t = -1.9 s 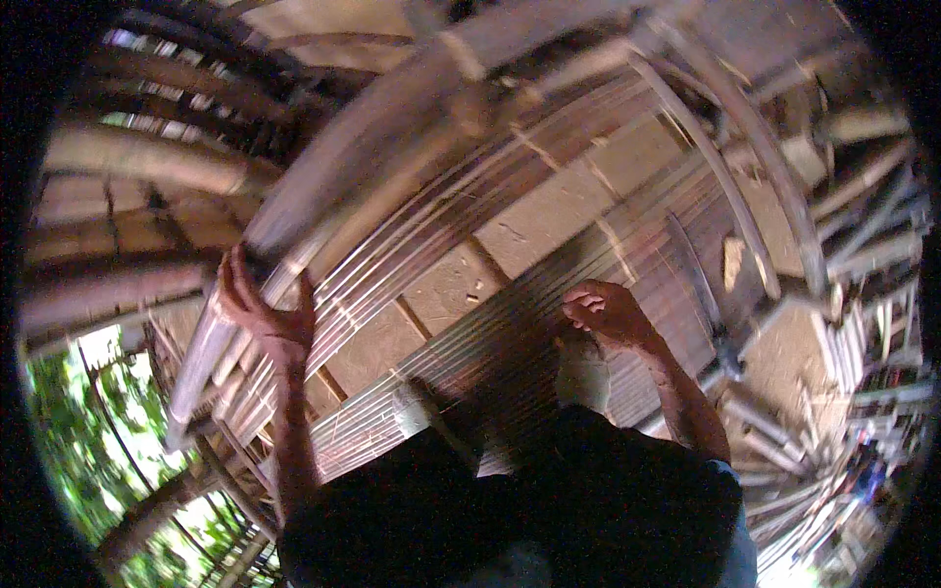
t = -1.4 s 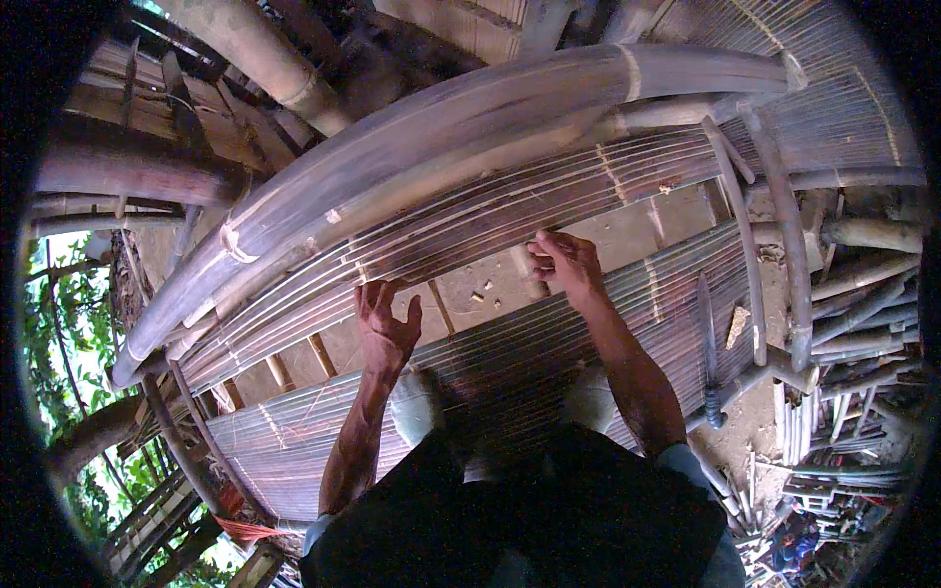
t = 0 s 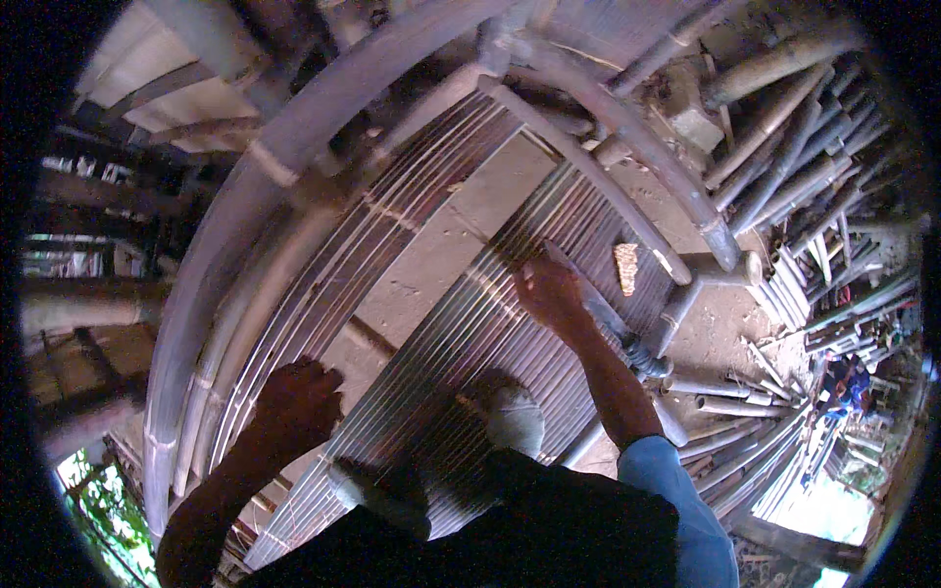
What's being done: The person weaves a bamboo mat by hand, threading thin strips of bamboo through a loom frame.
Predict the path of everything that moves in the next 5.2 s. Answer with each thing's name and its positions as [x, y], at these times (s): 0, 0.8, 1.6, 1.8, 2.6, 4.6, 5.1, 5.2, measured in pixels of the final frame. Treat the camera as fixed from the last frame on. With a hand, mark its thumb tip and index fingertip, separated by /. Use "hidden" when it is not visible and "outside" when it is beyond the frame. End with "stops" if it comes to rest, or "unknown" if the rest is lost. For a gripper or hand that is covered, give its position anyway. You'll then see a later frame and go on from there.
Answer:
thin brown binding string: hidden [510, 375] [398, 258] [454, 248] [508, 247] [510, 244] [493, 273] [486, 277]
left hand: [335, 401]/[335, 382] [416, 347]/[423, 339] [273, 323]/[268, 316] [403, 298]/[399, 296] [441, 262]/[442, 257] [480, 256]/[473, 267] [361, 314]/[353, 295] [370, 320]/[361, 299]
right hand: [518, 270]/[528, 270] [519, 299]/[517, 257] [495, 256]/[488, 244] [503, 224]/[495, 211] [618, 235]/[611, 235] [535, 233]/[529, 237] [502, 280]/[527, 301] [494, 281]/[516, 301]

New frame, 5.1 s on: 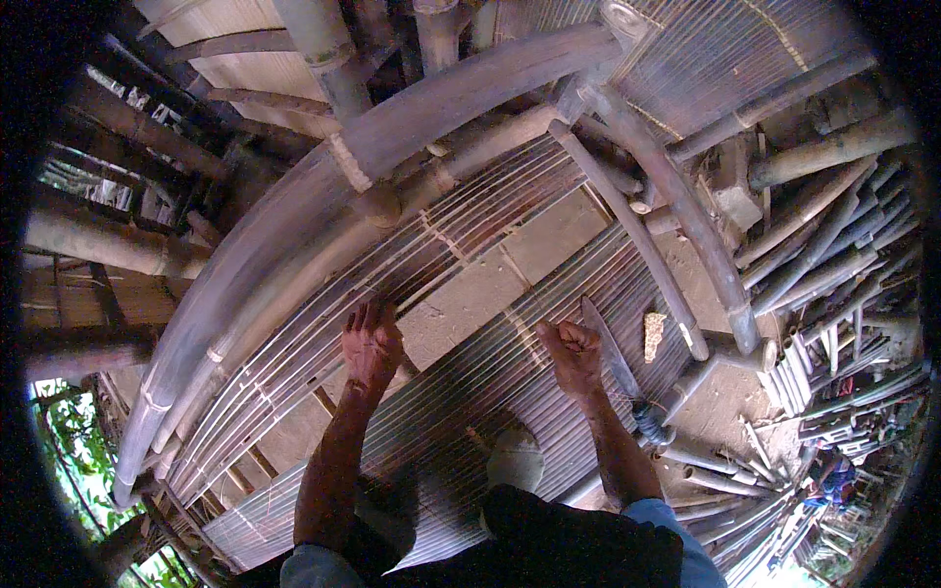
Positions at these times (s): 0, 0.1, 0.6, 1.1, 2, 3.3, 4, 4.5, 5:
long thin bamboo slat: [404, 310] [410, 318] [400, 318] [419, 351] [404, 388] [420, 367] [407, 374] stops
thin brown binding string: [532, 320] [525, 322] [518, 321] [524, 323] hidden [497, 351] [494, 282] [518, 280] [589, 310]
left hand: [392, 328]/[389, 307] [400, 336]/[397, 314] [390, 334]/[385, 310] [425, 360]/[418, 358] [443, 365]/[435, 349] [407, 379]/[402, 367] [409, 328]/[413, 331] [508, 272]/[510, 276] [495, 296]/[497, 289]
right hand: [540, 329]/[557, 353] [532, 329]/[548, 352] [527, 325]/[549, 346] [533, 327]/[545, 340] [593, 288]/[584, 276] [505, 357]/[506, 349] [559, 256]/[555, 240] [527, 274]/[526, 265] [745, 331]/[735, 342]

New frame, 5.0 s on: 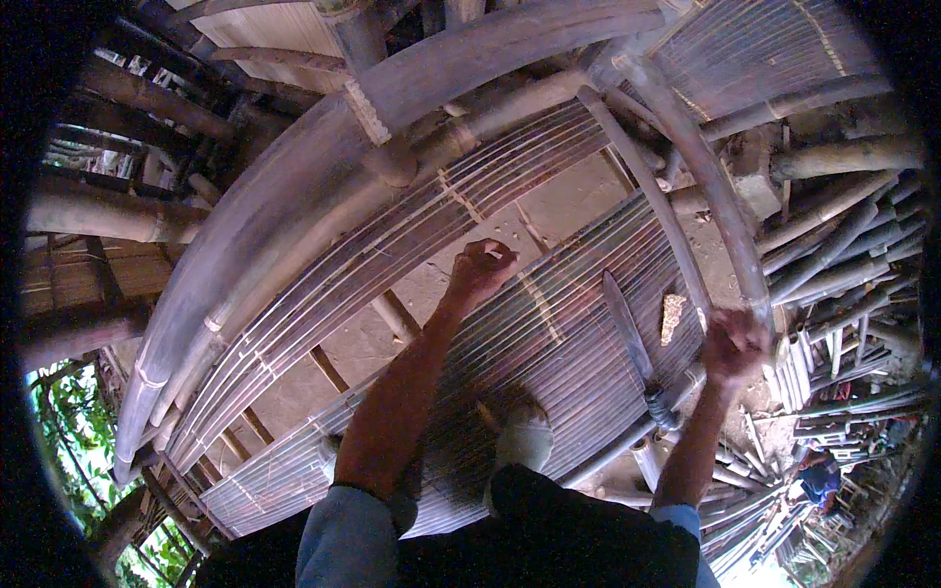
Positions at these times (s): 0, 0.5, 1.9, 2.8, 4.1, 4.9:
thin brown binding string: [610, 287] [614, 347] [574, 266] hidden hidden hidden
left hand: [512, 264]/[514, 257] [522, 234]/[521, 237] [533, 256]/[534, 256] [465, 293]/[455, 281] [372, 396]/[358, 386] [212, 448]/[215, 431]
right hand: [764, 325]/[753, 336] [741, 447]/[758, 448] [651, 275]/[643, 304] [528, 435]/[529, 422] [379, 368]/[394, 356] [379, 337]/[377, 325]

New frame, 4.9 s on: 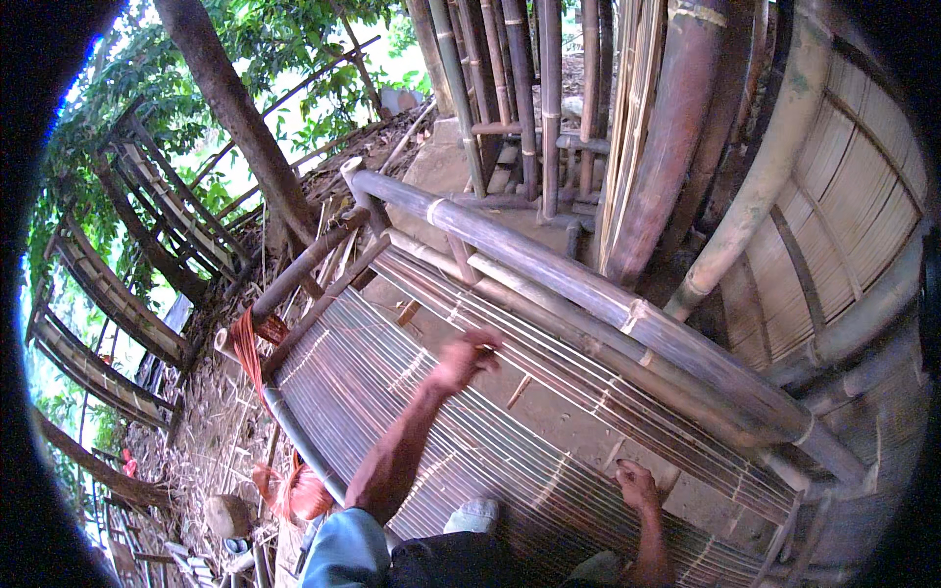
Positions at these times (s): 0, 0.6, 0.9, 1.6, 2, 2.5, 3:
thin brown binding string: [551, 412] [609, 472] [597, 458] [596, 469] [574, 500] [563, 510] [554, 513]
left hand: [486, 348]/[498, 348] [600, 458]/[598, 453] [572, 452]/[589, 437] [595, 469]/[606, 448] [422, 492]/[415, 496] [335, 495]/[317, 497] [222, 432]/[215, 429]
right hand: [615, 472]/[616, 465] [608, 469]/[608, 463] [621, 467]/[620, 466] [612, 472]/[613, 473] [605, 473]/[607, 465] [601, 470]/[604, 463] [594, 473]/[595, 475]

